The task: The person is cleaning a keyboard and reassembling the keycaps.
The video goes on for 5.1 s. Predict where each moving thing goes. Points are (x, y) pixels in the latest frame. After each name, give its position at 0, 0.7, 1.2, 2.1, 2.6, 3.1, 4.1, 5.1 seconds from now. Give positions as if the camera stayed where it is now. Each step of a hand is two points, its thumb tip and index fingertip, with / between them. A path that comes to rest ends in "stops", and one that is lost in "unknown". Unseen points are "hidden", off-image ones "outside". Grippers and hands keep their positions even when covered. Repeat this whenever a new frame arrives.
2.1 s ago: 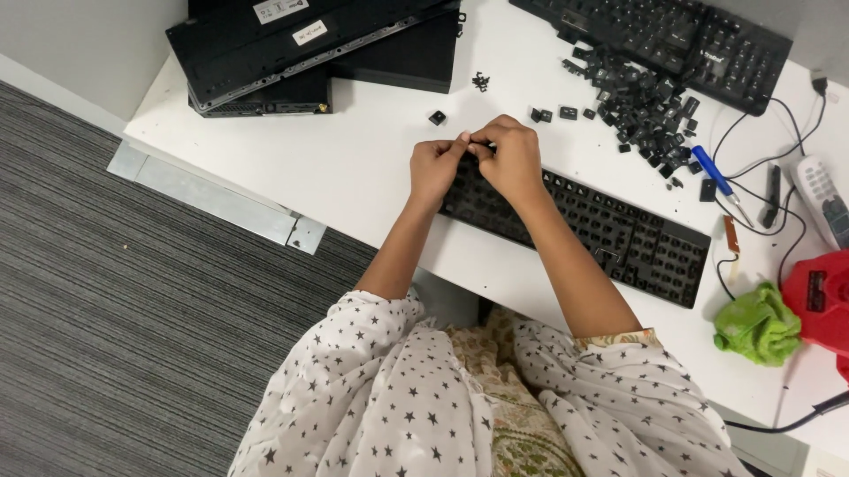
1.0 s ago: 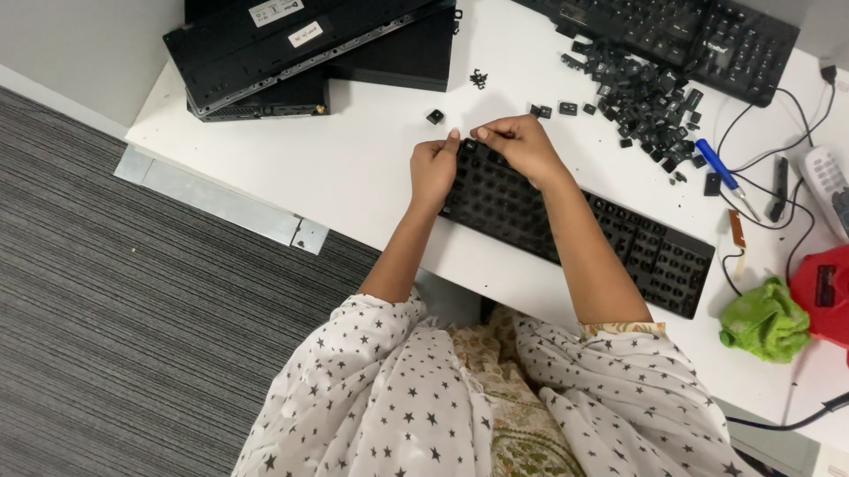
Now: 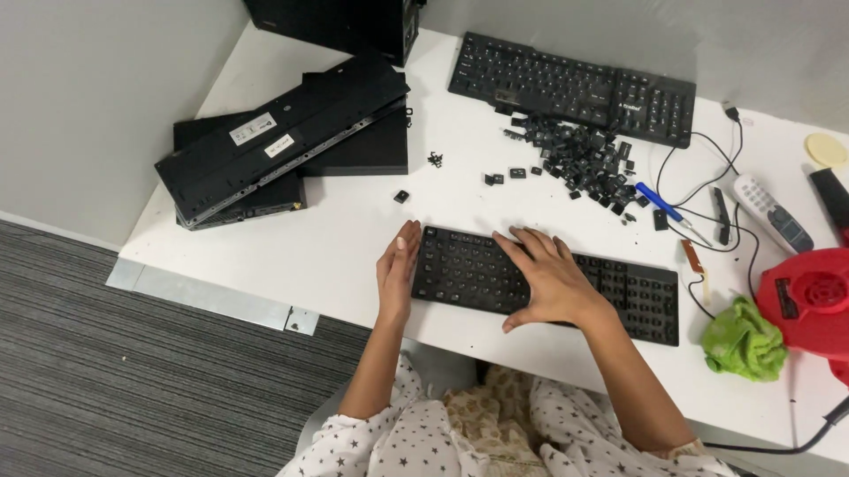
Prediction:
small black keycap: (536, 170) (536, 170) (536, 170) (484, 215) (460, 228) (461, 227) hidden hidden
left hand: (400, 238)/(410, 225) (395, 244)/(404, 224) (402, 248)/(410, 230) (446, 254)/(425, 226) (489, 290)/(425, 226) (488, 289)/(425, 226) (486, 284)/(425, 226) (489, 291)/(423, 228)
right hand: (501, 331)/(494, 233) (523, 279)/(535, 229) (594, 208)/(598, 198) (485, 219)/(487, 204) (458, 237)/(459, 221) (461, 232)/(460, 220) (461, 243)/(458, 228) (524, 218)/(519, 209)

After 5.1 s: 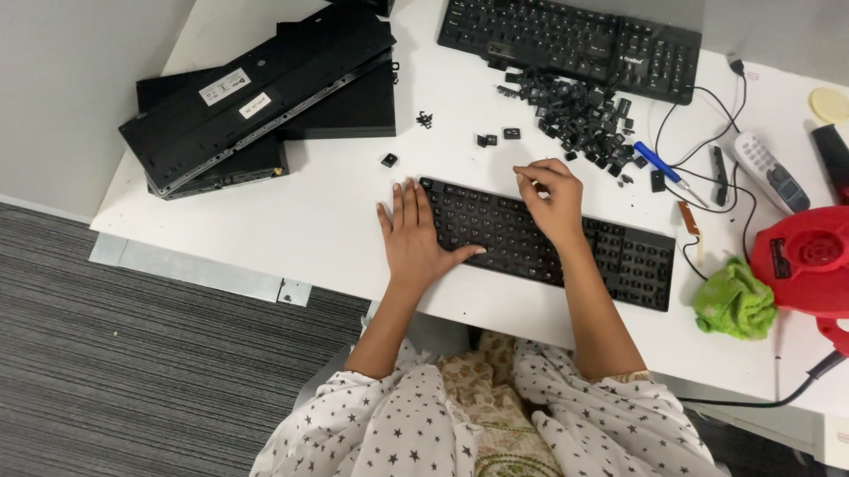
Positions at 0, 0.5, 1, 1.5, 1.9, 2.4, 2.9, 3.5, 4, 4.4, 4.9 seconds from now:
pile of black keycaps: (578, 117) (578, 117) (578, 117) (574, 111) (560, 118) (537, 126) (542, 132) stops
right hand: (520, 175)/(515, 165) (548, 189)/(544, 182) (648, 178)/(650, 167) (585, 102)/(606, 73) (534, 147)/(552, 111) (510, 140)/(519, 105) (600, 113)/(592, 101) (592, 187)/(594, 177) (566, 188)/(566, 176) (575, 181)/(573, 167) (548, 186)/(553, 175)

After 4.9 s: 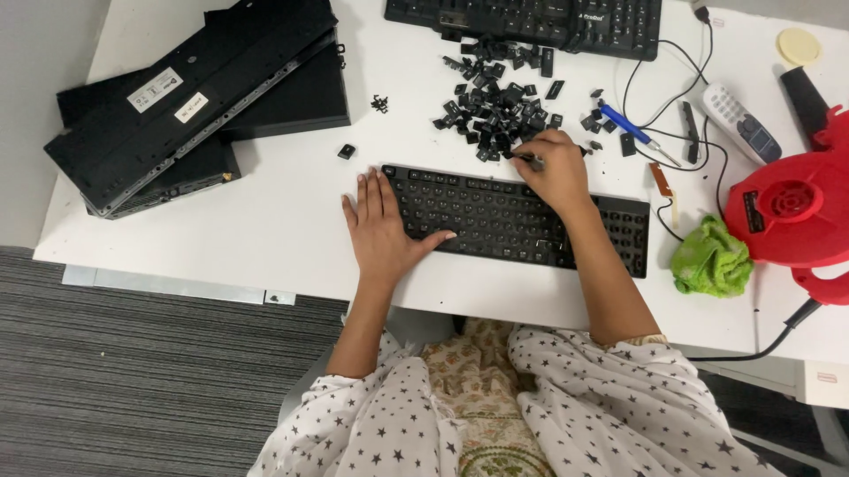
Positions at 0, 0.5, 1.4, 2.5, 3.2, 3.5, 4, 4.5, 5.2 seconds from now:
small black keycap: (541, 169) (541, 169) (537, 159) (507, 191) (481, 224) (475, 217) (472, 220) (472, 209) (488, 222)
left hand: (452, 236)/(374, 176) (452, 237)/(374, 176) (452, 236)/(374, 176) (480, 226)/(462, 188) (481, 229)/(479, 219) (474, 224)/(477, 210) (474, 226)/(480, 213) (466, 208)/(475, 201) (481, 221)/(482, 218)
right hand: (514, 163)/(518, 151) (554, 154)/(555, 142) (544, 165)/(542, 157) (522, 180)/(513, 190) (535, 164)/(536, 157) (505, 163)/(503, 153) (492, 167)/(489, 146) (498, 171)/(501, 159) (492, 230)/(497, 203)

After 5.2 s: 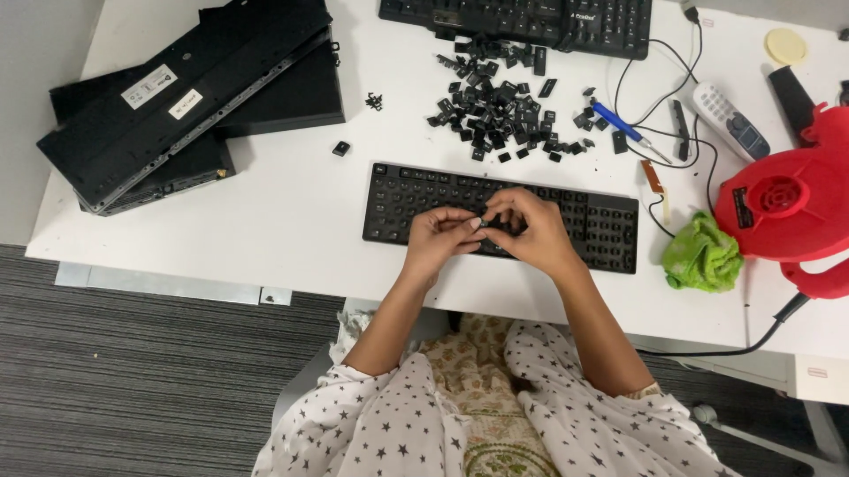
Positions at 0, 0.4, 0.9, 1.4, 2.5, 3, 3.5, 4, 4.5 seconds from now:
small black keycap: (482, 221) (483, 220) (480, 227) (487, 219) (478, 209) (465, 217) (467, 218) stops
left hand: (475, 220)/(476, 217) (477, 221)/(481, 217) (474, 221)/(477, 218) (478, 215)/(483, 214) (471, 212)/(473, 201) (457, 220)/(460, 210) (459, 222)/(463, 211) stops
right hand: (485, 229)/(491, 202) (488, 228)/(497, 203) (533, 156)/(531, 140) (501, 223)/(504, 205) (547, 193)/(552, 187) (555, 165)/(561, 154) (566, 152)/(566, 145) (551, 155)/(555, 142) (549, 145)/(549, 139)

